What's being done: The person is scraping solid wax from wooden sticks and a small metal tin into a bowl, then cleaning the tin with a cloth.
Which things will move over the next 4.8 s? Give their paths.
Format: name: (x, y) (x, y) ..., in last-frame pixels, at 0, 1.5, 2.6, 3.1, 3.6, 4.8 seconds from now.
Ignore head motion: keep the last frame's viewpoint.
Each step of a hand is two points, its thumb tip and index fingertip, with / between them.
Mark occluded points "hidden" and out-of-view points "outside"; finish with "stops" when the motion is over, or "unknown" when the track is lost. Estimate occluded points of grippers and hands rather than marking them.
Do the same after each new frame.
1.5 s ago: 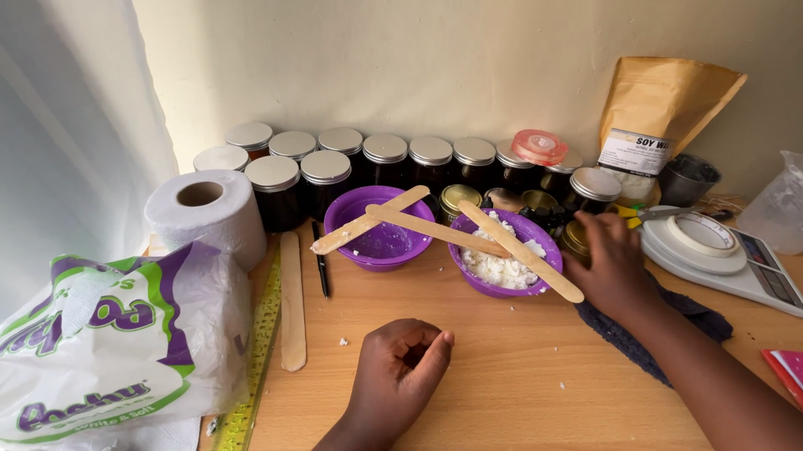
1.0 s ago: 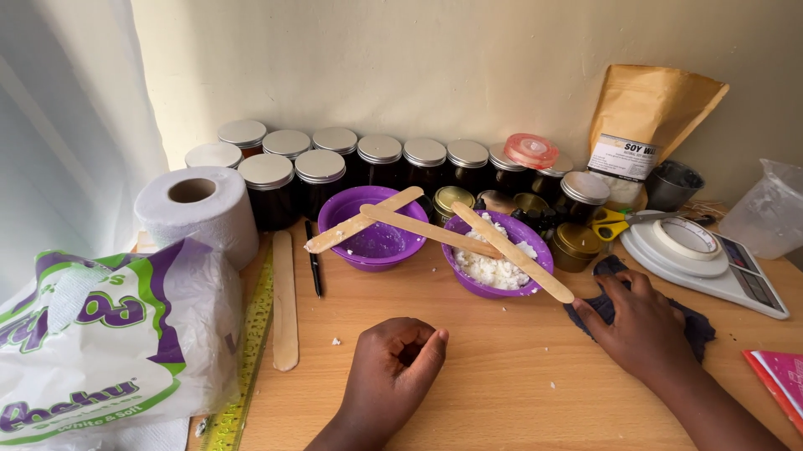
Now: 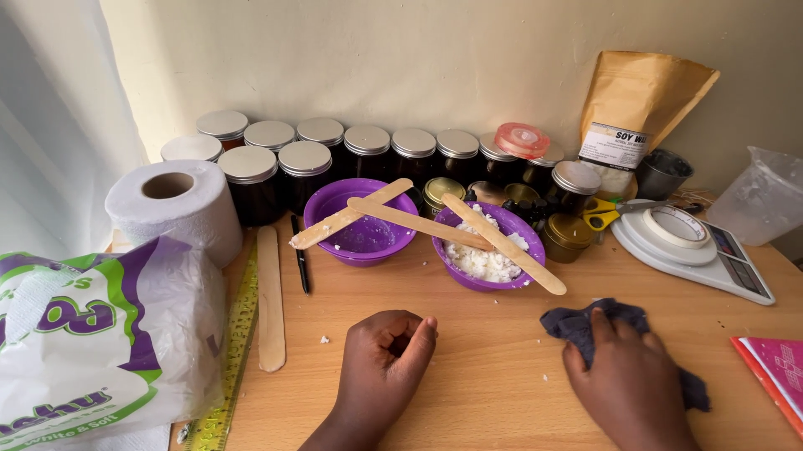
dark grey cloth: (609, 336) (457, 348) (370, 373) (433, 322) (443, 338) (435, 374)
left hand: (432, 320)/(423, 361) (359, 290)/(389, 330) (221, 261)/(289, 281) (336, 254)/(354, 279) (397, 303)/(412, 299) (408, 305)/(442, 313)
right hand: (571, 345)/(598, 310) (454, 307)/(449, 308) (374, 343)/(382, 367) (468, 276)/(438, 277) (479, 324)/(456, 298) (490, 390)/(416, 364)

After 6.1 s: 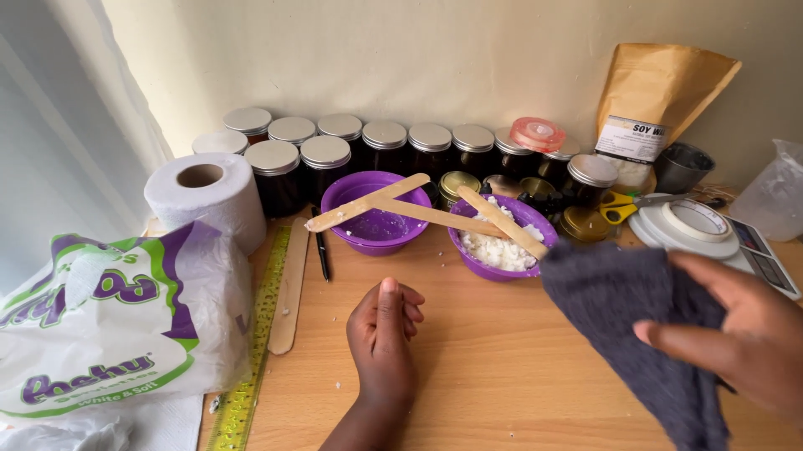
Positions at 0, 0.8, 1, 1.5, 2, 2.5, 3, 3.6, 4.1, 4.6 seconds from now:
dark grey cloth: (634, 326) (406, 307) (458, 365) (610, 293) (479, 306) (443, 283) (422, 267) (448, 290) (448, 294) (339, 331)
left hand: (386, 283)/(423, 307) (357, 286)/(405, 311) (358, 288)/(407, 313) (363, 282)/(411, 315) (363, 281)/(410, 314) (361, 280)/(410, 312) (359, 281)/(408, 313) (354, 286)/(323, 259) (453, 325)/(433, 263) (530, 413)/(524, 346)
right hand: (635, 325)/(626, 268) (428, 345)/(407, 329) (502, 379)/(447, 380) (639, 338)/(608, 293) (482, 349)/(480, 315) (450, 315)/(446, 288) (433, 284)/(421, 267) (455, 321)/(469, 318) (438, 326)/(438, 317) (333, 307)/(332, 308)

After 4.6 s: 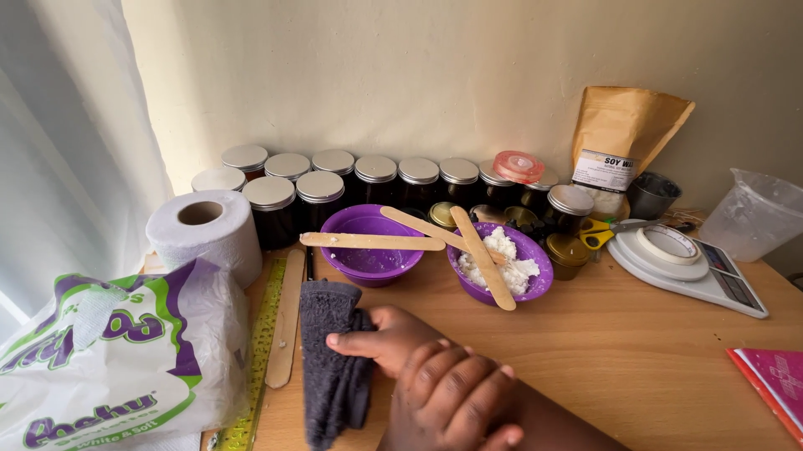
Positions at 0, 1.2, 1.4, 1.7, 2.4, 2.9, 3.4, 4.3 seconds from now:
dark grey cloth: (333, 361) (490, 303) (538, 371) (462, 376) (474, 382) (403, 384) (449, 375) (380, 403)
left hand: (514, 434)/(508, 369) outside/(516, 385) (374, 318)/(406, 312) (341, 310)/(383, 311) (337, 306)/(383, 314) (287, 301)/(339, 303) (301, 302)/(352, 305) (486, 415)/(486, 411)
right hand: (327, 337)/(326, 338) (485, 312)/(478, 295) (533, 376)/(510, 358) (458, 392)/(442, 368) (475, 419)/(465, 387) (402, 426)/(409, 380) (446, 382)/(442, 350) (415, 396)/(409, 416)

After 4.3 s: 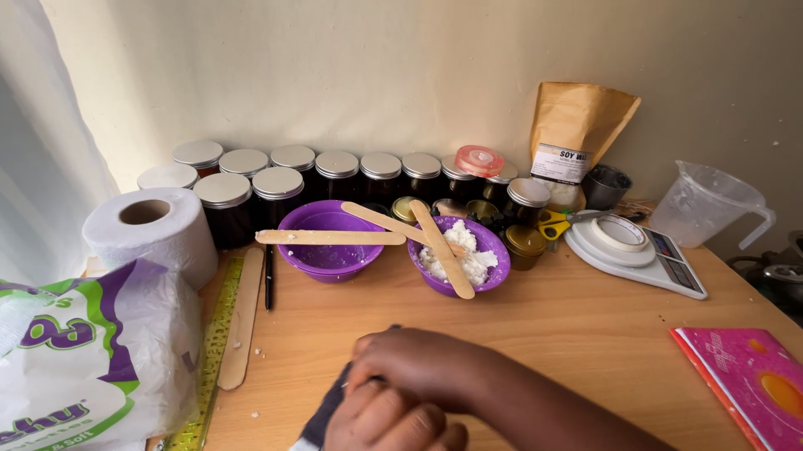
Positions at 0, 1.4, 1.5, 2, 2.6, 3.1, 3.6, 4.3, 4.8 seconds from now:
dark grey cloth: (333, 403) (355, 301) (354, 305) (474, 352) (501, 363) (353, 359) (308, 375) (251, 370) (251, 370)
left hand: (437, 409)/(437, 405) (366, 339)/(363, 299) (364, 341)/(362, 305) (504, 429)/(487, 408) (309, 307)/(321, 318) (383, 380)/(368, 363) (348, 394)/(354, 365) (377, 341)/(385, 341) (358, 357)/(337, 337)
right hand: (370, 394)/(366, 414) (404, 328)/(374, 295) (407, 327)/(371, 298) (517, 359)/(463, 362) (522, 392)/(515, 386) (397, 383)/(375, 370) (445, 363)/(430, 354) (476, 319)/(457, 334) (443, 353)/(441, 339)

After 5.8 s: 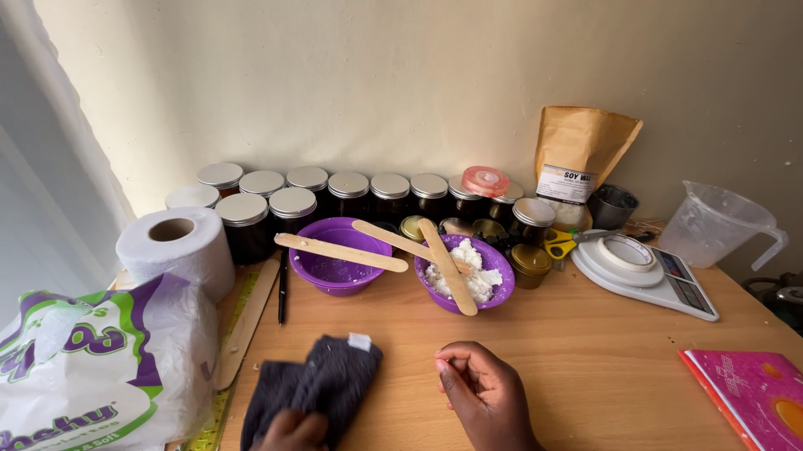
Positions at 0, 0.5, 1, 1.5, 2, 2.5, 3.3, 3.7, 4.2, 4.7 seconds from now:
dark grey cloth: (314, 386) (307, 355) (307, 355) (307, 355) (307, 355) (309, 334) (284, 354) stops
right hand: (440, 367)/(437, 365) (441, 369)/(437, 369) (439, 372)/(434, 371) (441, 373)/(436, 372) (437, 375)/(433, 373) (436, 374)/(433, 371) (435, 368)/(462, 386) (525, 313)/(511, 312) (503, 315)/(489, 302) (511, 321)/(518, 303)

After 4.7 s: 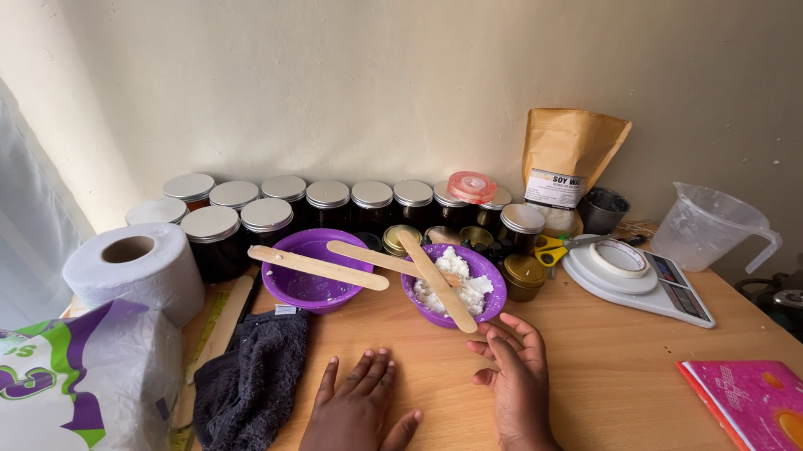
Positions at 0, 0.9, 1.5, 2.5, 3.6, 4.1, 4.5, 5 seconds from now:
small gold metal tin: (477, 243) (477, 243) (471, 241) (478, 223) (394, 389) (384, 407) (385, 405) (399, 413)
gold tin lid: (477, 236) (477, 236) (468, 235) (477, 212) (395, 372) (394, 406) (396, 402) (465, 366)
left hand: (421, 415)/(393, 356) (399, 413)/(408, 394) (411, 418)/(408, 402) (424, 411)/(409, 403) (393, 411)/(392, 347) (403, 427)/(381, 335) (396, 420)/(376, 338) (413, 437)/(400, 369)
right hand: (496, 337)/(503, 316) (487, 227)/(485, 225) (476, 242)/(479, 239) (478, 239)/(472, 202) (409, 401)/(416, 390) (381, 440)/(377, 369) (374, 433)/(376, 368) (504, 349)/(460, 329)

